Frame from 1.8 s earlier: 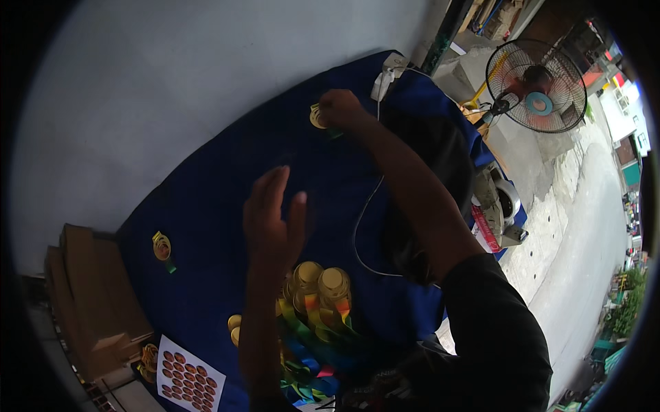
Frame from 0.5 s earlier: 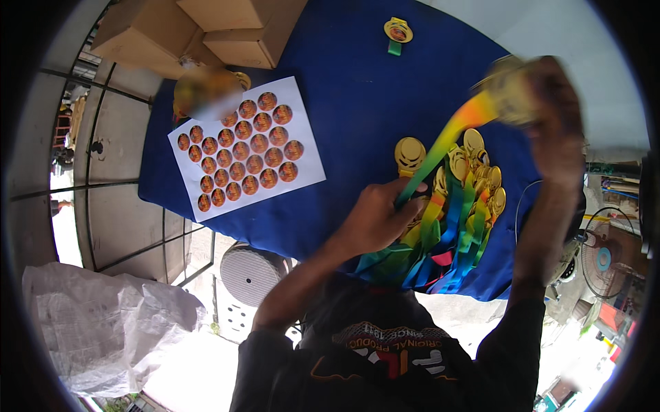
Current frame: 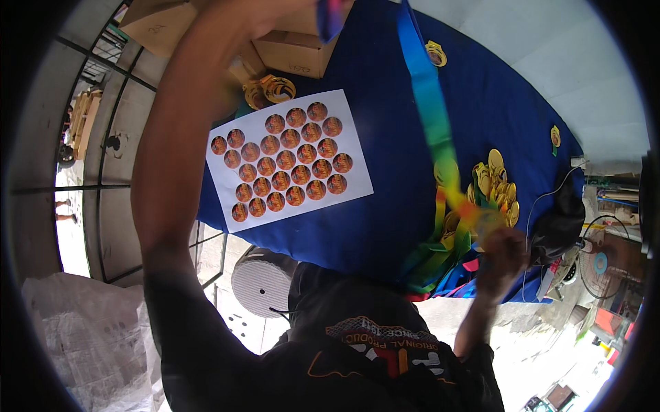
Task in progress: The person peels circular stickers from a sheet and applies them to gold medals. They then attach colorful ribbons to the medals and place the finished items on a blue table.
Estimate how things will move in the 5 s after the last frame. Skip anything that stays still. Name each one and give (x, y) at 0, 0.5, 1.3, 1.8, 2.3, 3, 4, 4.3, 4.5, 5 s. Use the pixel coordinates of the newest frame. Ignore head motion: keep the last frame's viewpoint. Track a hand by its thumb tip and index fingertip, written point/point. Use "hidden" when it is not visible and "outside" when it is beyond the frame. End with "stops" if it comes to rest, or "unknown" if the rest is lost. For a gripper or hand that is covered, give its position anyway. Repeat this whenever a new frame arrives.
gold medal with long rainbow ribbon: (489, 227) (374, 227) (378, 237) stops
white sheet of round stickers: (287, 162) (287, 162) (300, 177) (313, 203) (314, 214) (326, 222) (331, 221) (339, 224) (340, 212) (343, 210)
left hand: outside (371, 149)/(364, 130) (216, 162)/(201, 142) (286, 179)/(293, 154) (305, 204)/(306, 178) (316, 209)/(318, 198) (321, 207)/(329, 198) (334, 217)/(338, 209) (348, 226)/(347, 217) (350, 226)/(350, 220)
right hand: (492, 237)/(496, 228) (376, 211)/(376, 203) (363, 146)/(355, 138) (328, 198)/(315, 166) (331, 197)/(312, 177) (338, 200)/(320, 182) (346, 199)/(330, 187) (350, 202)/(336, 193) (361, 206)/(349, 200) (369, 215)/(358, 207)

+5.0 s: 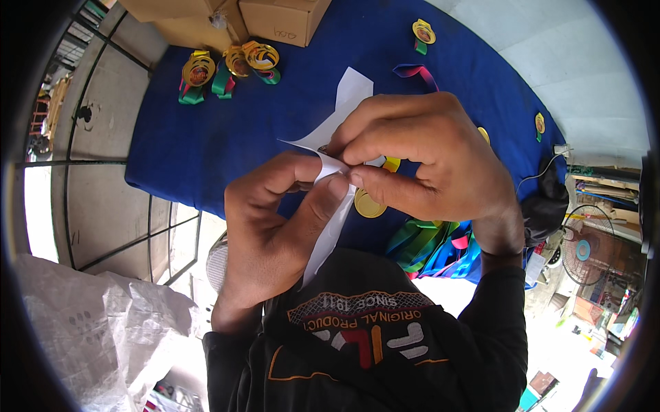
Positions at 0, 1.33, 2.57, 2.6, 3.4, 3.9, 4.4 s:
white sheet of round stickers: (332, 170) (330, 139) (310, 134) (310, 129) (325, 151) stops
left hand: (344, 183)/(343, 177) (342, 145)/(350, 140) (330, 180)/(330, 147) (330, 179)/(329, 145) (340, 188)/(334, 172) (338, 194)/(336, 179) (341, 192)/(340, 181)
right hand: (364, 172)/(353, 161) (357, 158)/(348, 139) (347, 166)/(335, 141) (347, 164)/(335, 140) (365, 175)/(354, 166) (364, 179)/(354, 170) (365, 181)/(356, 175)

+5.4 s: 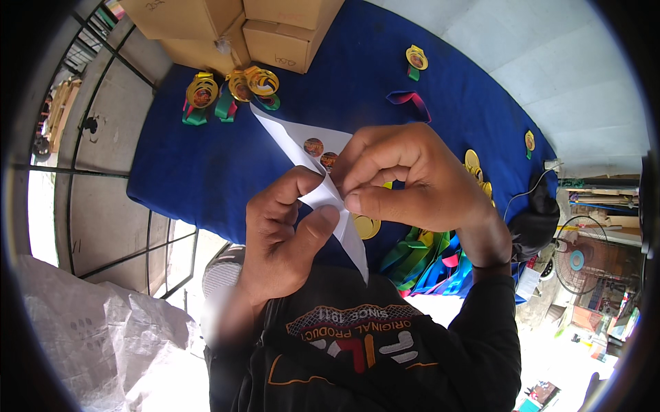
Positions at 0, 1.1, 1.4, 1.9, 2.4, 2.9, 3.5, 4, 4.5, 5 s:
white sheet of round stickers: (324, 183) (328, 180) (322, 177) (315, 171) (291, 171) (289, 181) (295, 176) (291, 179) (255, 237) (144, 134)
round orange sticker: hidden hidden (337, 178) (323, 185) (330, 192) (332, 195) (333, 190) (333, 197) (428, 177) (408, 223)
left hand: (327, 214)/(333, 196) (332, 207)/(336, 178) (324, 207)/(330, 188) (323, 199)/(318, 163) (326, 201)/(323, 173) (327, 205)/(326, 181) (326, 203)/(331, 183) (322, 201)/(331, 184) (168, 238)/(185, 193) (96, 242)/(101, 205)
right hand: (355, 202)/(345, 199) (360, 190)/(354, 185) (356, 194)/(346, 175) (342, 193)/(334, 162) (349, 187)/(338, 180) (347, 188)/(339, 175) (351, 178)/(343, 166) (350, 188)/(348, 184) (453, 236)/(450, 192) (429, 249)/(415, 235)

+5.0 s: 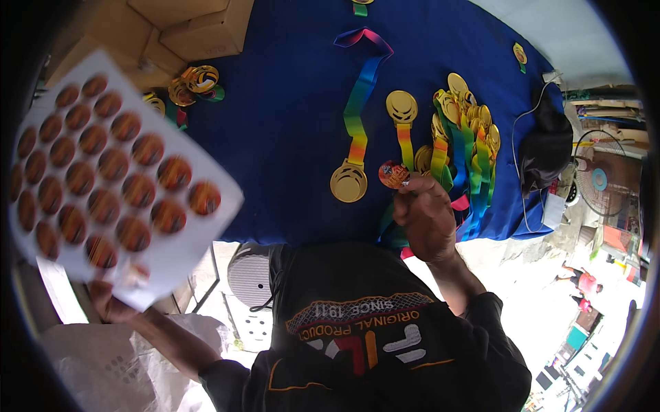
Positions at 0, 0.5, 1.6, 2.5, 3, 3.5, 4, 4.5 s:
white sheet of round stickers: (111, 177) (202, 182) stops
round orange sticker: (393, 174) (371, 193) (328, 201) (345, 191) stops
left hand: (105, 288)/(98, 255) (158, 203)/(149, 195) (319, 204)/(316, 203) (340, 195)/(338, 204) stops
right hand: (425, 199)/(404, 185) (405, 220)/(382, 203) (353, 198)/(359, 171) (357, 200)/(365, 199) (355, 195)/(361, 197) stops

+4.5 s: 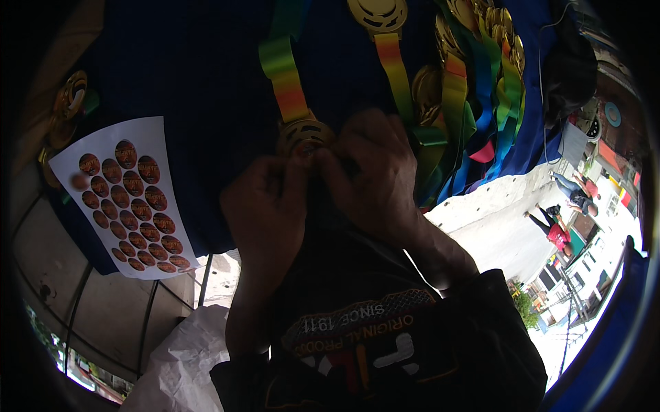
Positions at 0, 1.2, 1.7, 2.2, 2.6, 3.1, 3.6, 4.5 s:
left hand: (299, 158)/(297, 170) (301, 156)/(290, 172) (306, 153)/(287, 168) (298, 174)/(281, 130) (302, 166)/(275, 133) stops
right hand: (326, 154)/(337, 157) (327, 152)/(342, 155) (336, 140)/(324, 128) (325, 128)/(317, 119) (309, 129)/(312, 112) (302, 138)/(315, 117) (303, 135)/(318, 120) (317, 133)/(316, 118)

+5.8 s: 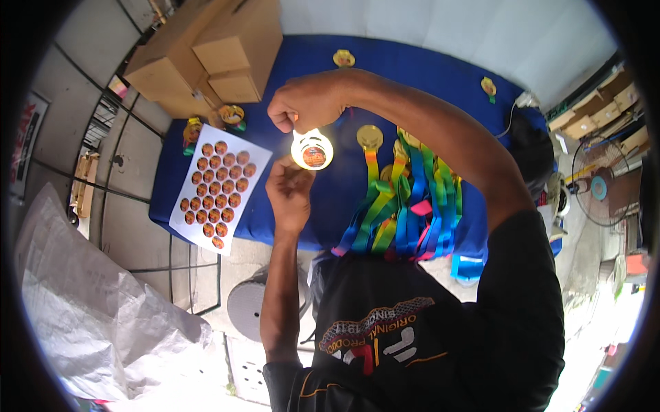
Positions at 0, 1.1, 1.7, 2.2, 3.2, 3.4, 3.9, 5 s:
gold medal with long rainbow ribbon: (312, 151) (307, 46) (305, 50) (255, 133) (344, 104) (217, 93) (274, 78) (276, 88)
round orange sticker: (313, 156) (308, 51) (307, 55) (257, 139) hidden hidden hidden hidden
left hand: (313, 168)/(302, 155) (304, 70)/(294, 58) (309, 63)/(294, 53) (249, 139)/(254, 135) (264, 35)/(254, 33) outside outside unknown
right hand: (304, 128)/(292, 129) (305, 8)/(295, 14) (300, 17)/(293, 20) outside outside outside (243, 86)/(251, 82) (258, 69)/(263, 67)

